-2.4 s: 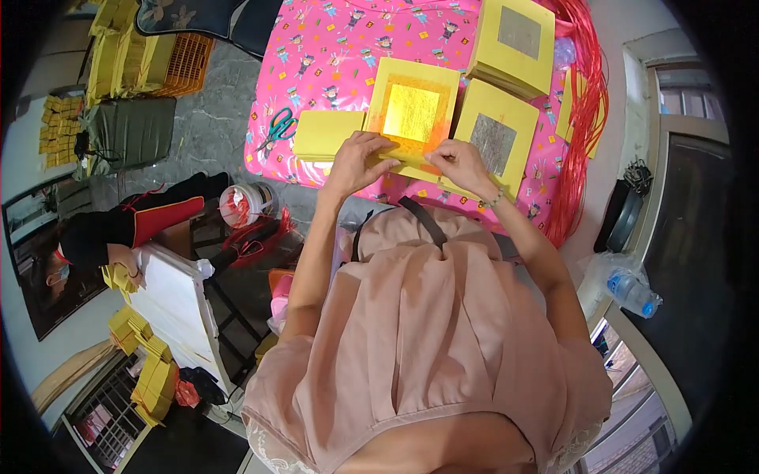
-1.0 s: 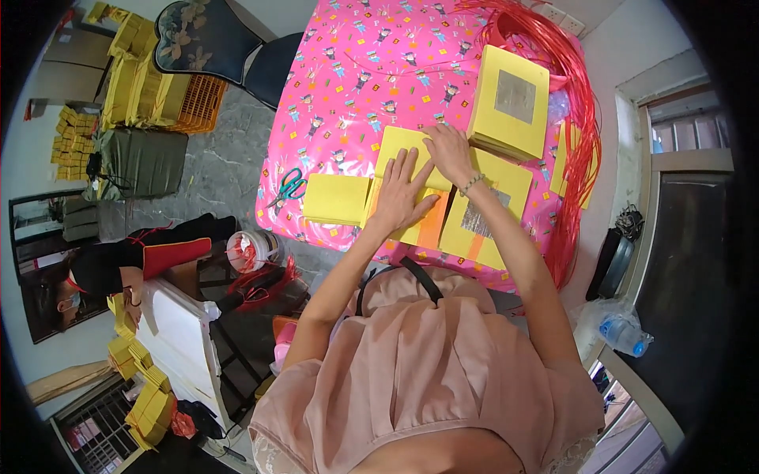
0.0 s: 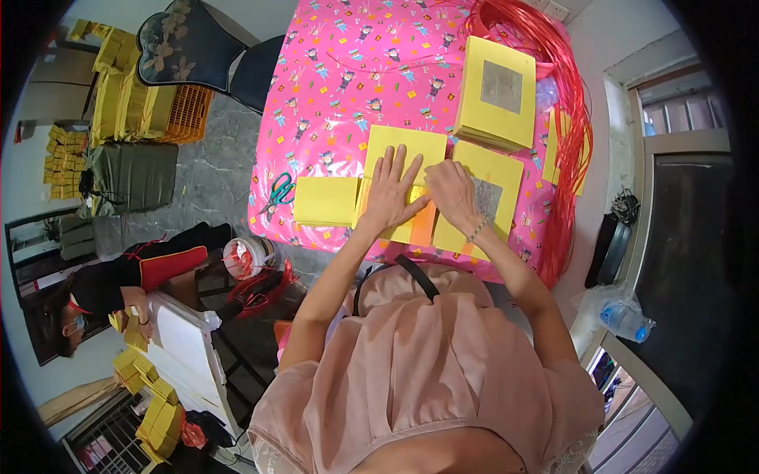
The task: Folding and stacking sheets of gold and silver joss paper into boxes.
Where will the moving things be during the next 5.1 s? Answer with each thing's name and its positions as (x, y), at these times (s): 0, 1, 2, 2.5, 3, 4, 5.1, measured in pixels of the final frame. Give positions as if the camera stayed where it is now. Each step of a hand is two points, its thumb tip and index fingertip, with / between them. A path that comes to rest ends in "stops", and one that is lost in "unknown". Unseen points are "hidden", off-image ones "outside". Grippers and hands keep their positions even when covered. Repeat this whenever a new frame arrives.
yellow joss paper with gold foil: (408, 155) (407, 157) (391, 161) (321, 198) (332, 199) (333, 199) (324, 200)
left hand: (428, 199)/(419, 156) (411, 206)/(400, 159) (383, 176)/(363, 174) (321, 211)/(306, 212) (331, 213)/(312, 212) (350, 208)/(320, 194) (386, 231)/(386, 219)
right hand: (429, 179)/(429, 173) (419, 186)/(425, 184) (407, 196)/(406, 185) (420, 213)/(417, 201) (421, 213)/(418, 203) (417, 243)/(421, 233) (417, 223)/(423, 224)

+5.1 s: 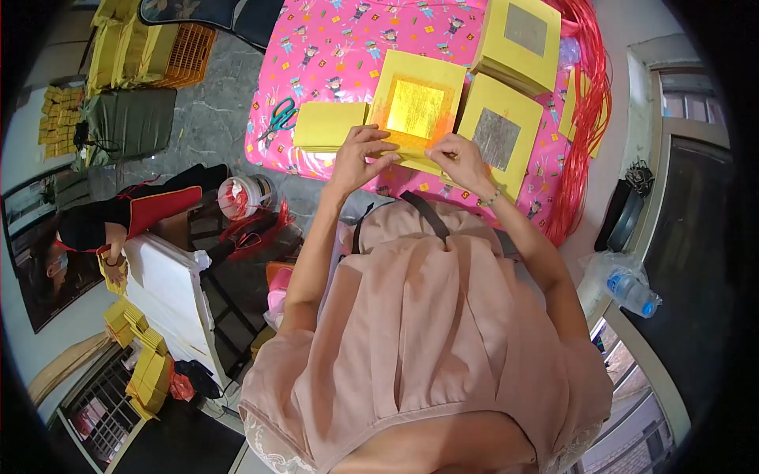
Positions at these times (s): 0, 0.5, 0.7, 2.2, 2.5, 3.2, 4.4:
yellow joss paper with gold foil: (415, 108) (416, 107) (416, 106) (419, 86) (417, 86) (421, 84) (422, 77)
right hand: (427, 154)/(433, 156) (427, 153)/(433, 155) (427, 152)/(433, 155) (423, 74)/(428, 63) (423, 73)/(426, 61) (433, 112)/(439, 106) (437, 113)/(440, 103)

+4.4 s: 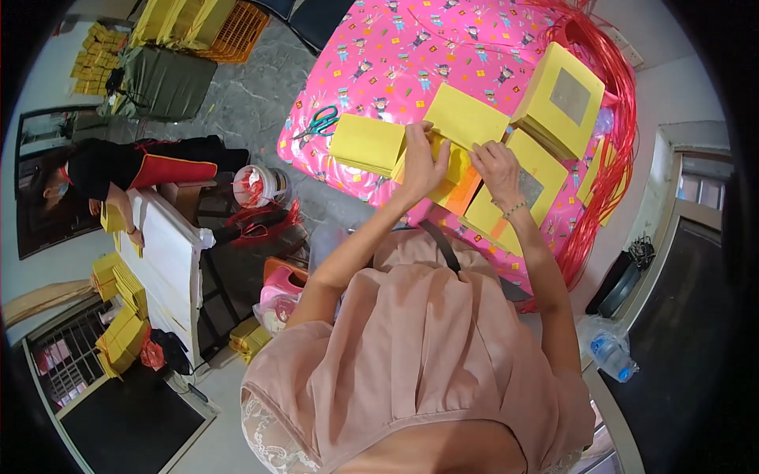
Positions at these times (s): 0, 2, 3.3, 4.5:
yellow joss paper with gold foil: (466, 120) (374, 144) stops
left hand: (450, 143)/(434, 125) (383, 159)/(363, 140) (424, 192)/(425, 181) (423, 188)/(423, 181)
right hand: (471, 156)/(476, 148) (456, 208)/(458, 192) (457, 196)/(460, 198) (447, 208)/(457, 196)

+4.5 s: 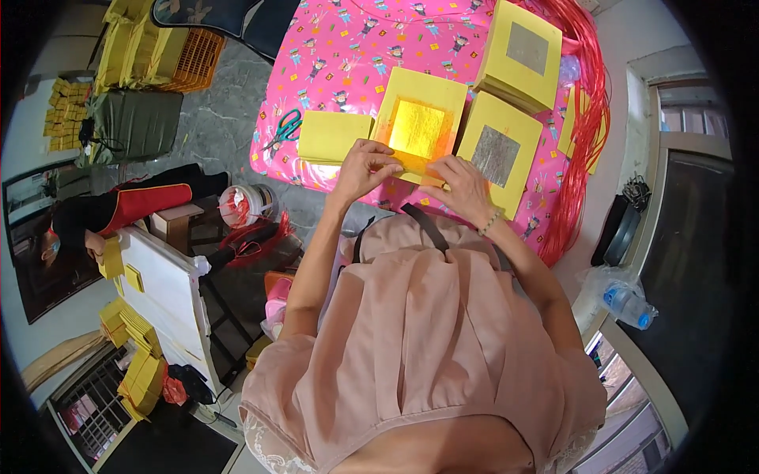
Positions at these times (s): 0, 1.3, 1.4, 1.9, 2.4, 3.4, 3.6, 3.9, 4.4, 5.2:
yellow joss paper with gold foil: (419, 126) (422, 100) (422, 101) (423, 101) (423, 102) (425, 99) (426, 98) (427, 99) (427, 95) (335, 127)
left hand: (397, 170)/(396, 164) (439, 141)/(436, 104) unknown
right hand: (425, 185)/(433, 171) (440, 84)/(445, 75) (431, 85)/(434, 76) (431, 88)/(431, 78) (430, 88)/(431, 79) (435, 128)/(440, 128) (437, 128)/(441, 127) (434, 134)/(442, 128) (437, 134)/(438, 116) (425, 154)/(420, 135)

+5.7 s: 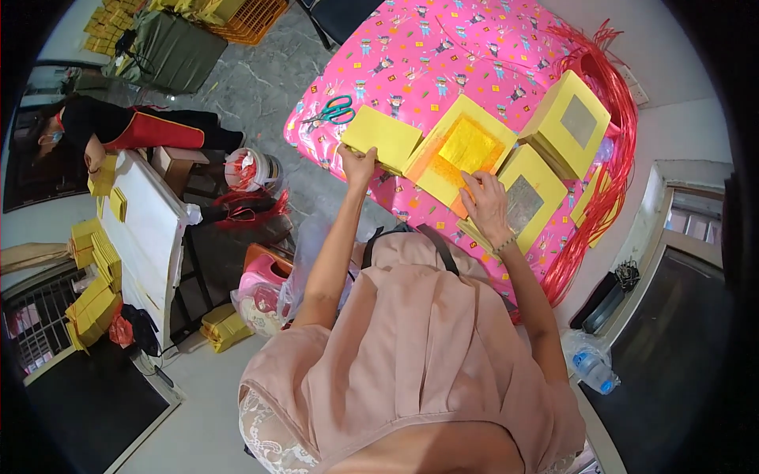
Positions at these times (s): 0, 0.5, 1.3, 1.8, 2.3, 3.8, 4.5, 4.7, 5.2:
yellow joss paper with gold foil: (464, 150) (464, 150) (464, 150) (462, 151) (467, 150) (471, 144) (470, 133) stops
left hand: (373, 147)/(349, 140) (376, 147)/(346, 138) (374, 146)/(367, 129) (411, 188)/(411, 154) (425, 192)/(432, 170) (452, 176)/(463, 148) (472, 172)/(479, 134) unknown
right hand: (464, 192)/(466, 174) (463, 200)/(465, 179) (453, 213)/(462, 192) (450, 211)/(461, 192) (456, 201)/(462, 201) (486, 157)/(490, 153) (481, 124)/(489, 119) stops

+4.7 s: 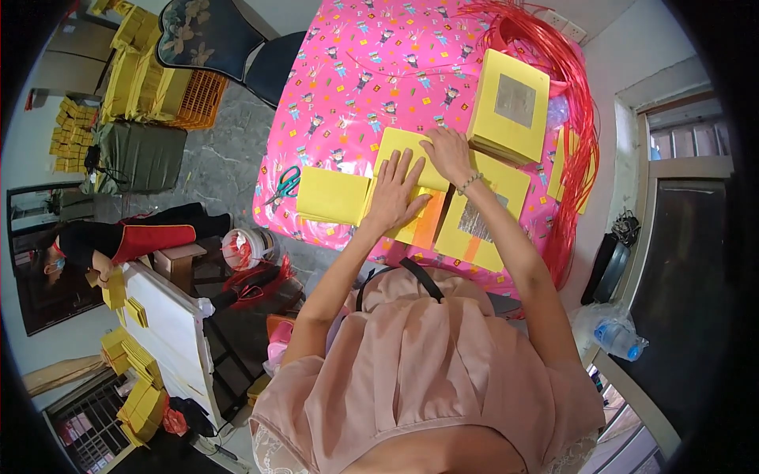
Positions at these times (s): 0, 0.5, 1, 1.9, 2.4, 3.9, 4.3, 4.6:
yellow joss paper with gold foil: (414, 159) (417, 160) (418, 159) (420, 154) (422, 153) (334, 193) stops
right hand: (422, 145)/(428, 135) (425, 145)/(429, 132) (426, 185)/(432, 182) (427, 189)/(433, 183) (429, 188)/(430, 176) (429, 223)/(428, 209) (425, 240)/(424, 221) (424, 248)/(424, 223)

